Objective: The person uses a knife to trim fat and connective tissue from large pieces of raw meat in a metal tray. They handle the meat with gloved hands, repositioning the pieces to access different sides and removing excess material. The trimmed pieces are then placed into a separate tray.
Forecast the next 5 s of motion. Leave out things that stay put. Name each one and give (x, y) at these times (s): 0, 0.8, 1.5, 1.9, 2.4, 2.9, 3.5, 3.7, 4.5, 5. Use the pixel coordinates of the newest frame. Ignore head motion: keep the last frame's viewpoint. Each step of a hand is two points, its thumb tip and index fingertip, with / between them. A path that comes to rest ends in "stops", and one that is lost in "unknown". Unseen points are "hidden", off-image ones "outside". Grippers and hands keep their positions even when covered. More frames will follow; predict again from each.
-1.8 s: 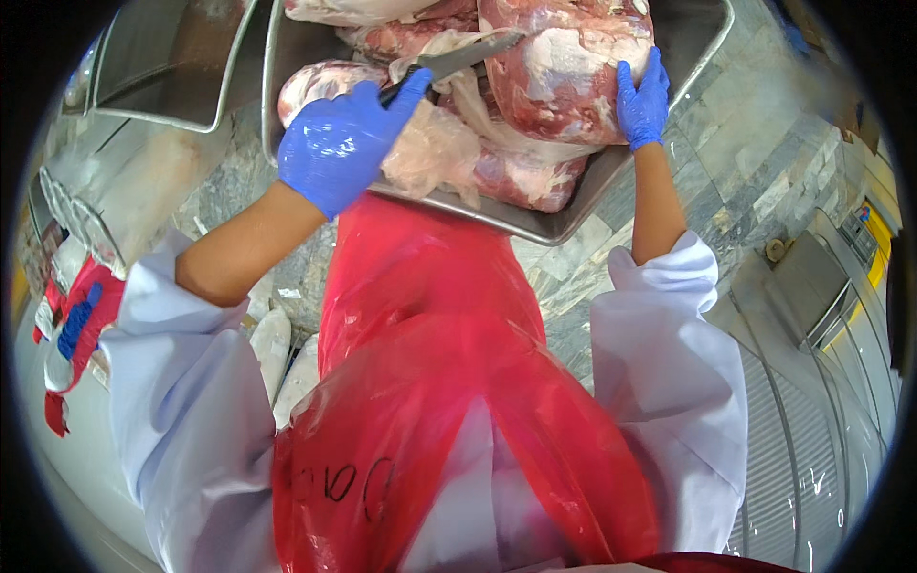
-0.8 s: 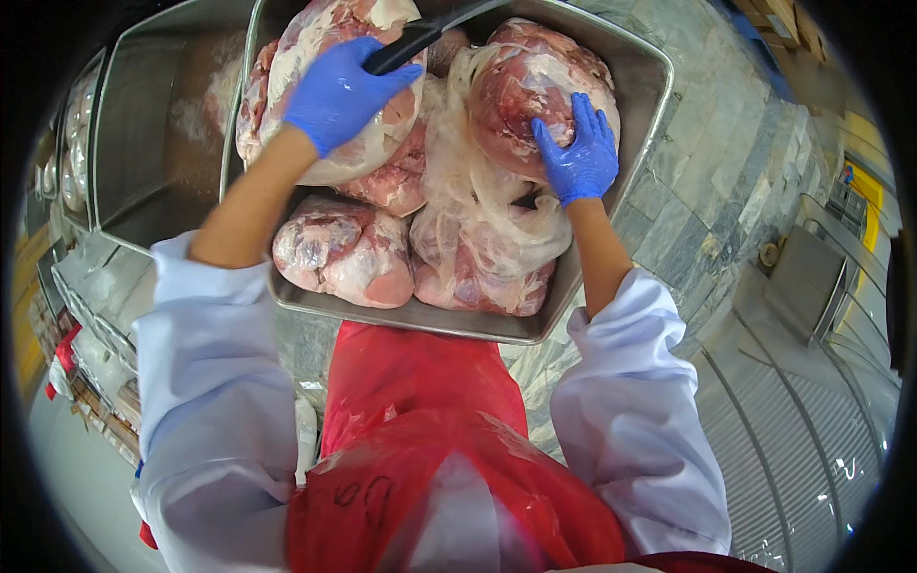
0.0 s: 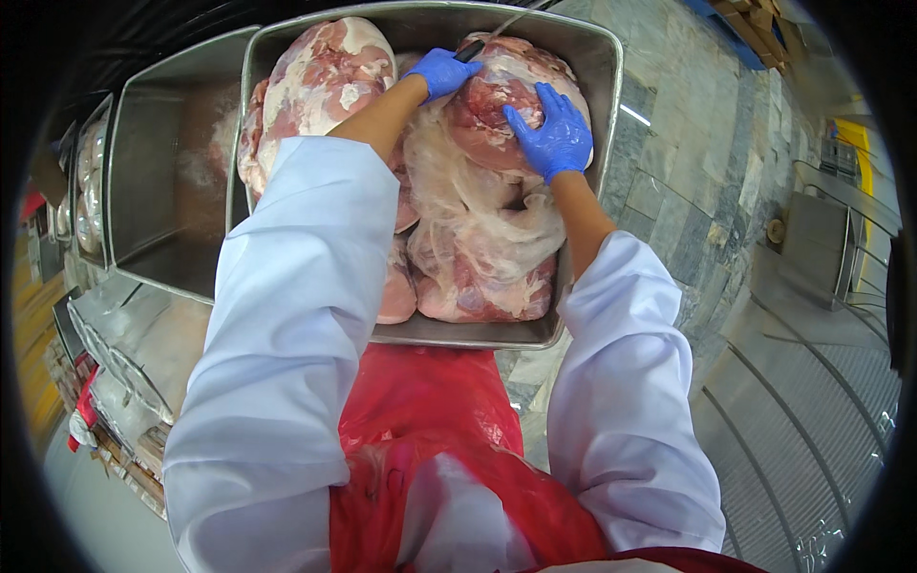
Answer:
black-handled knife: (484, 40) (287, 145) (99, 494) (144, 460) (166, 478) (101, 446) (201, 423) (234, 385) (311, 331) (424, 272)
translucent plastic wrap: (473, 201) (419, 205) (289, 345) (271, 363) (166, 468) (128, 462) (168, 391) hidden hidden hidden
left hand: (485, 68)/(467, 74) (338, 184)/(341, 195) (125, 470)/(138, 484) (178, 452)/(187, 464) (174, 472)/(175, 464) (87, 459)/(90, 452) (211, 415)/(219, 413) (248, 393)/(259, 393) (327, 350)/(326, 350) (432, 294)/(421, 295)
right hand: (505, 113)/(542, 87) (463, 105)/(458, 76) (465, 241)/(477, 219) (296, 386)/(291, 366) (150, 536)/(148, 529) (109, 536)/(106, 535) (313, 304)/(323, 293) (407, 320)/(412, 312) (564, 347)/(561, 346) (554, 396)/(551, 392)

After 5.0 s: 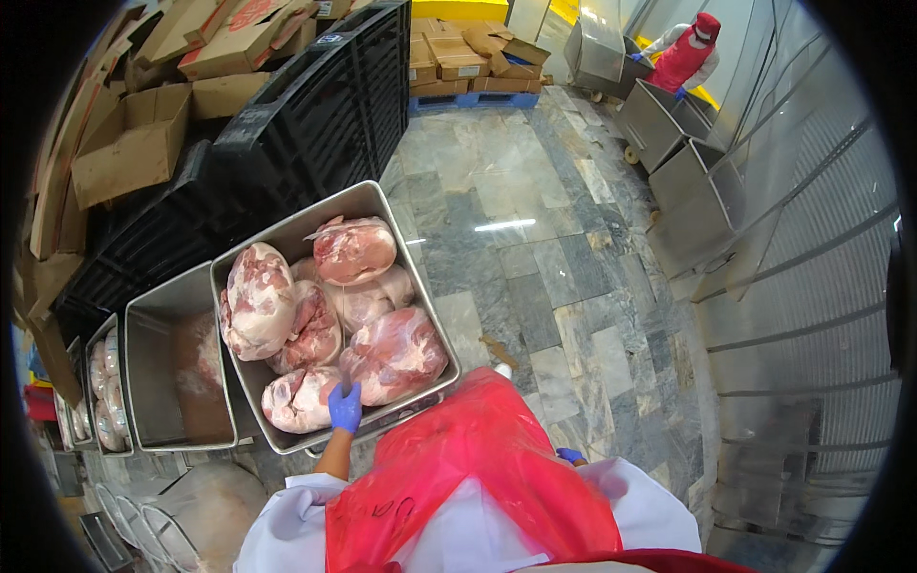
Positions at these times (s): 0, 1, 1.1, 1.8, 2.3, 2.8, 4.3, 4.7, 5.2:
black-handled knife: (347, 372) (355, 331) (348, 327) (338, 299) (358, 303) (322, 276) (302, 246) (306, 261) (333, 286)
left hand: (358, 384)/(355, 392) (377, 335)/(386, 351) (368, 327)/(378, 342) (339, 303)/(346, 300) (381, 284)/(392, 289) (344, 277)/(338, 292) (318, 248)/(320, 261) (321, 260)/(324, 271) (351, 289)/(351, 298)
right hand: (552, 447)/(552, 448) (536, 275)/(534, 285) (542, 263)/(541, 273) (451, 202)/(457, 207) (375, 213)/(371, 215) (332, 247)/(324, 241) (384, 243)/(387, 249) (370, 240)/(370, 247) (347, 214)/(347, 222)

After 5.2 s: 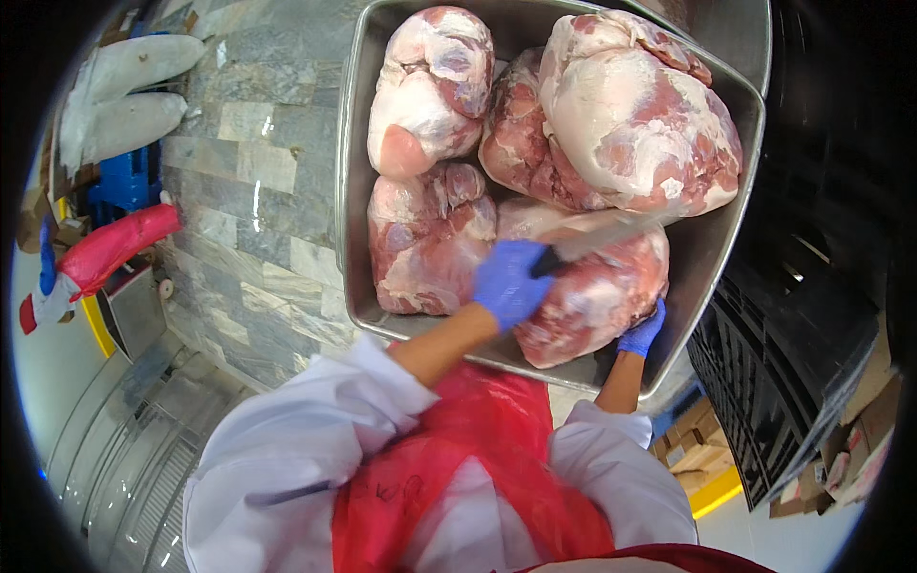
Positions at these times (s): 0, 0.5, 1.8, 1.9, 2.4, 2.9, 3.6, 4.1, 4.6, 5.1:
black-handled knife: (576, 246) (355, 195) (341, 362) (348, 367) (368, 384) (370, 375) (381, 342) (412, 356) (442, 357) (454, 339)
large piece of raw meat: (595, 291) (465, 255) (484, 264) (487, 266) (493, 269) (489, 275) (484, 265) (495, 266) (501, 267) (506, 266)
left hand: (547, 273)/(539, 255) (374, 207)/(368, 215) (306, 409)/(305, 373) (313, 416)/(312, 379) (352, 426)/(344, 396) (347, 417)/(341, 384) (360, 374)/(354, 350) (416, 407)/(397, 378) (458, 396)/(435, 375) (471, 372)/(448, 356)
right hand: (657, 296)/(651, 282) (569, 258)/(585, 262) (529, 221)/(543, 202) (531, 220)/(544, 202) (539, 212)/(547, 188) (532, 214)/(542, 196) (508, 193)/(541, 139) (511, 193)/(535, 151) (525, 185)/(538, 148) (520, 193)/(542, 158)

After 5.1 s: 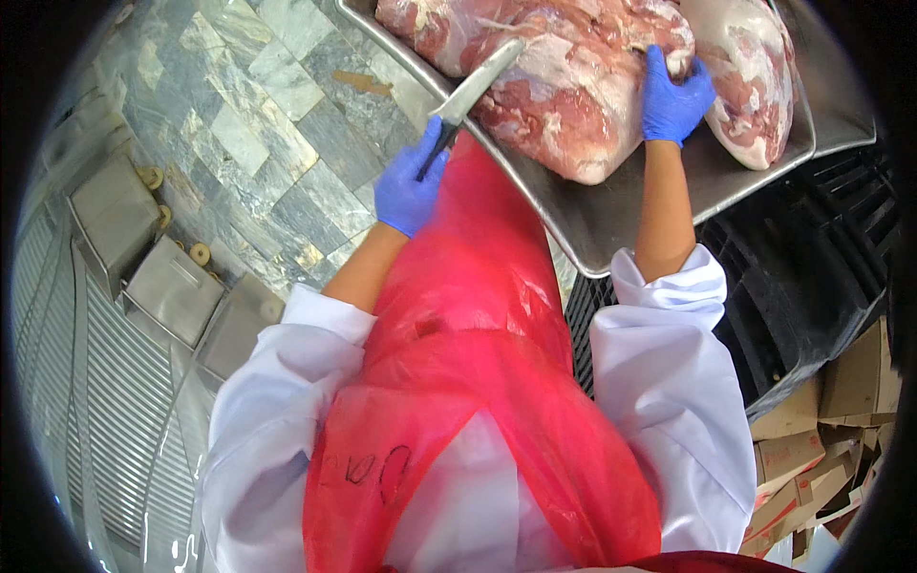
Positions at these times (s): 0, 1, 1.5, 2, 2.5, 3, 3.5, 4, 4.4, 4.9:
black-handled knife: (458, 106) (417, 131) (409, 46) outside (490, 109) (516, 171) (520, 213) (548, 227) (571, 235) (494, 268)
large piece of raw meat: (580, 79) (571, 81) (572, 80) (586, 70) (607, 108) (613, 134) (607, 136) (611, 142) (616, 134) (603, 164)
left hand: (445, 156)/(436, 120) (396, 193)/(387, 151) (357, 83)/(370, 54) outside (457, 118)/(461, 108) (490, 198)/(492, 170) (503, 260)/(500, 223) (548, 280)/(535, 245) (581, 289)/(561, 254) (507, 319)/(487, 289)
right hand: (645, 46)/(676, 47) (552, 15)/(555, 13) (554, 20)/(564, 27) (635, 73)/(667, 73) (640, 130)/(647, 123) (663, 129)/(661, 129) (667, 113)/(669, 107) (672, 112)/(678, 94) (659, 110)/(664, 103) (585, 153)/(561, 137)

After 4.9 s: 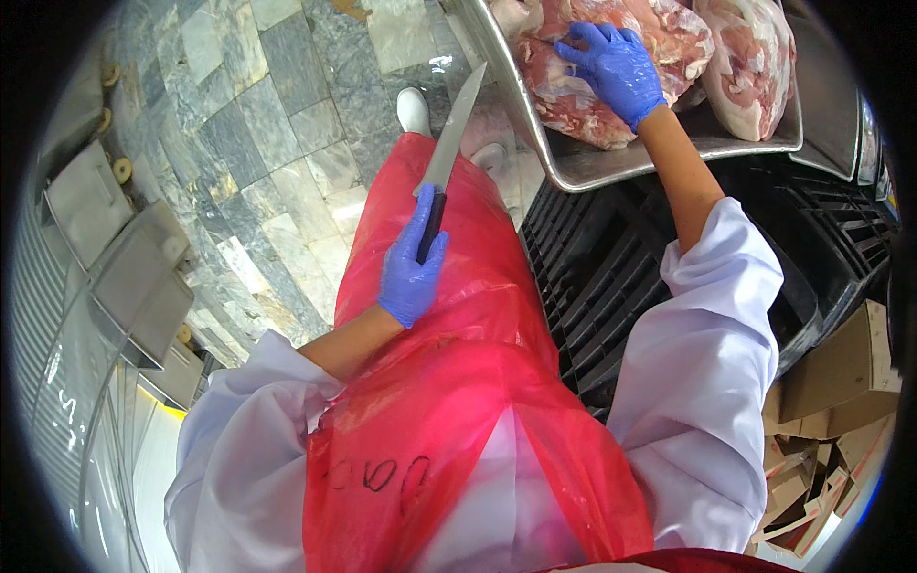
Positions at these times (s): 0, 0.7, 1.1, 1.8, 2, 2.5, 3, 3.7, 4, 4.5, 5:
black-handled knife: (443, 160) (448, 132) (459, 103) (467, 59) (482, 58) (519, 58) (590, 52) (680, 58) (722, 66) (576, 65) (621, 28)
large piece of raw meat: (605, 64) (597, 68) (604, 73) (608, 83) (613, 84) (631, 100) (662, 96) stops
left hand: (445, 235)/(427, 187) (439, 208)/(429, 156) (442, 179)/(438, 127) (413, 107)/(415, 71) (423, 83)/(428, 52) (482, 74)/(483, 44) (639, 32)/(621, 20) (720, 61)/(722, 59) (762, 90)/(768, 86) (637, 86)/(602, 86) (654, 50)/(622, 51)
right hand: (577, 66)/(556, 43) (624, 78)/(607, 63) (604, 78)/(606, 40) (639, 90)/(630, 76) (648, 116)/(645, 106) (639, 125)/(644, 124) (627, 123)/(631, 125) (629, 141)/(638, 140) (628, 138)/(636, 139) (630, 134)/(642, 135) (707, 327)/(727, 316)

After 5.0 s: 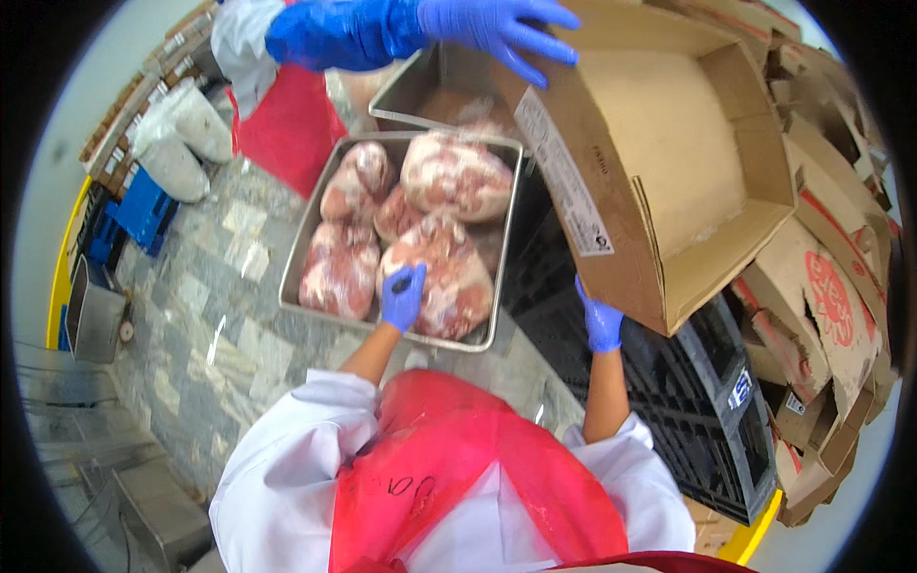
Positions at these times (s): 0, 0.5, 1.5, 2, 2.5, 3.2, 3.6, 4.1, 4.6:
black-handled knife: (403, 284) (387, 269) hidden hidden hidden (425, 292) (416, 310) (404, 337) hidden
large piece of raw meat: (437, 275) (437, 275) (442, 312) (437, 305) (440, 307) stops
left hand: (418, 270)/(414, 288) (406, 254)/(404, 273) unknown
right hand: (595, 281)/(599, 257) (718, 253)/(729, 215) (473, 303)/(478, 280) (466, 312)/(470, 285) (467, 311)/(472, 285) (461, 330)/(469, 309) (454, 340)/(468, 322) stops

